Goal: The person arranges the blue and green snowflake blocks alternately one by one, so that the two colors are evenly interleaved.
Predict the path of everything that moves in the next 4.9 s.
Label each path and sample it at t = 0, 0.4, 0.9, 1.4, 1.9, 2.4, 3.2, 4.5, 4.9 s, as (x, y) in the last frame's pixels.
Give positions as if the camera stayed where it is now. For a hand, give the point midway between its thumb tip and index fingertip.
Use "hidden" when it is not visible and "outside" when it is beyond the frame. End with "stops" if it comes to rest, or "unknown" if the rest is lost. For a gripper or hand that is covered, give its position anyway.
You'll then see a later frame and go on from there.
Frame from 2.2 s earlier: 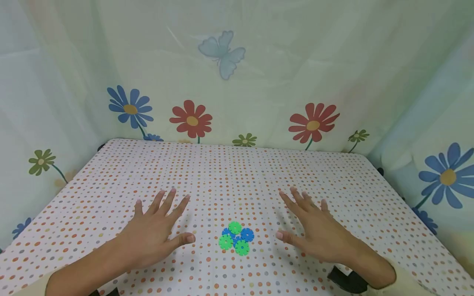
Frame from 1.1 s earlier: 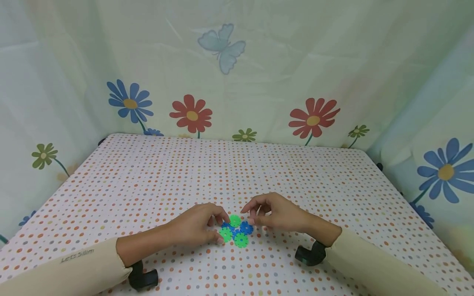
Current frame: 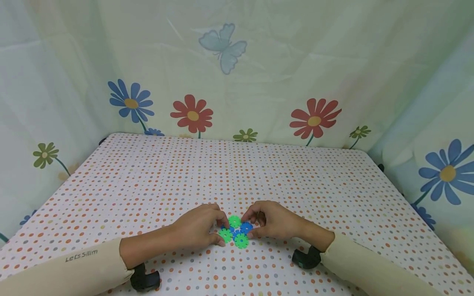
green snowflake block: (225, 235) (225, 236) (225, 236) (224, 236) (224, 238) (225, 239) (223, 238) (201, 195) (201, 195)
left hand: (237, 237) (237, 238) (236, 238) (236, 238) (235, 238) (238, 240) (237, 238) (212, 196) (212, 196)

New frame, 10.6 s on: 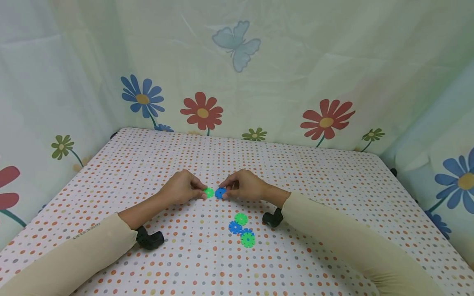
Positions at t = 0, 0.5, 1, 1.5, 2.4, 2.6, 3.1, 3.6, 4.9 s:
left hand: (217, 193) (217, 193) (217, 193) (217, 193) (217, 193) (217, 192) (221, 191) (229, 194) (230, 194)
right hand: (232, 192) (232, 192) (231, 194) (231, 194) (231, 194) (231, 192) (241, 203) (251, 215) (251, 220)

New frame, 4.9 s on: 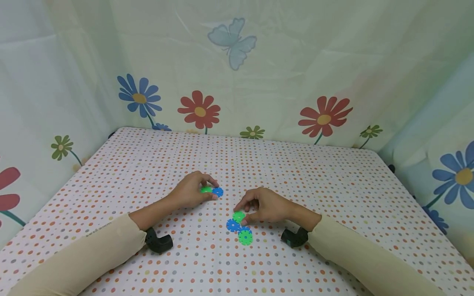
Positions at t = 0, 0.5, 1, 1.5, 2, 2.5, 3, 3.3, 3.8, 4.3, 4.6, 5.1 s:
green snowflake block: (239, 217) (240, 217) (240, 217) (238, 208) (237, 202) (233, 195) (230, 193) stops
right hand: (249, 218) (249, 218) (249, 217) (247, 208) (245, 202) (242, 195) stops

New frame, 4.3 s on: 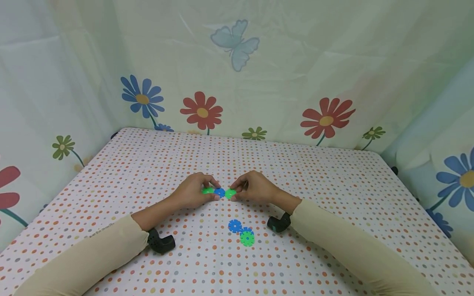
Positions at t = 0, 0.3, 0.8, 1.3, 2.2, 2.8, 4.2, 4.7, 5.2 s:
blue snowflake block: (247, 230) (247, 230) (247, 230) (247, 230) (247, 230) (246, 233) (243, 240) stops
green snowflake block: (247, 238) (247, 238) (247, 238) (247, 238) (247, 238) (244, 244) (240, 249) stops
left hand: (230, 193) (230, 193) (230, 193) (230, 193) (232, 190) (244, 192) stops
right hand: (241, 195) (241, 195) (242, 194) (245, 194) (258, 225) (258, 235) (253, 241) stops

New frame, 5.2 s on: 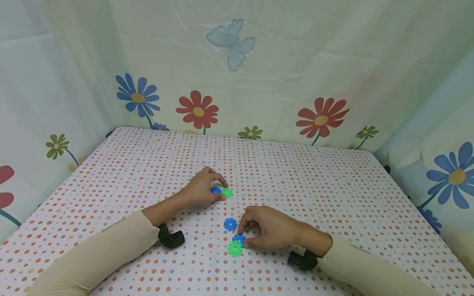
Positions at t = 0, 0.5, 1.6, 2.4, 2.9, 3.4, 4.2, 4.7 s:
blue snowflake block: (239, 240) (241, 241) (242, 240) (244, 241) (244, 241) (244, 241) (247, 214) (243, 204)
right hand: (252, 240) (255, 240) (248, 244) (253, 242) (252, 243) (251, 243) (255, 215) (254, 203)

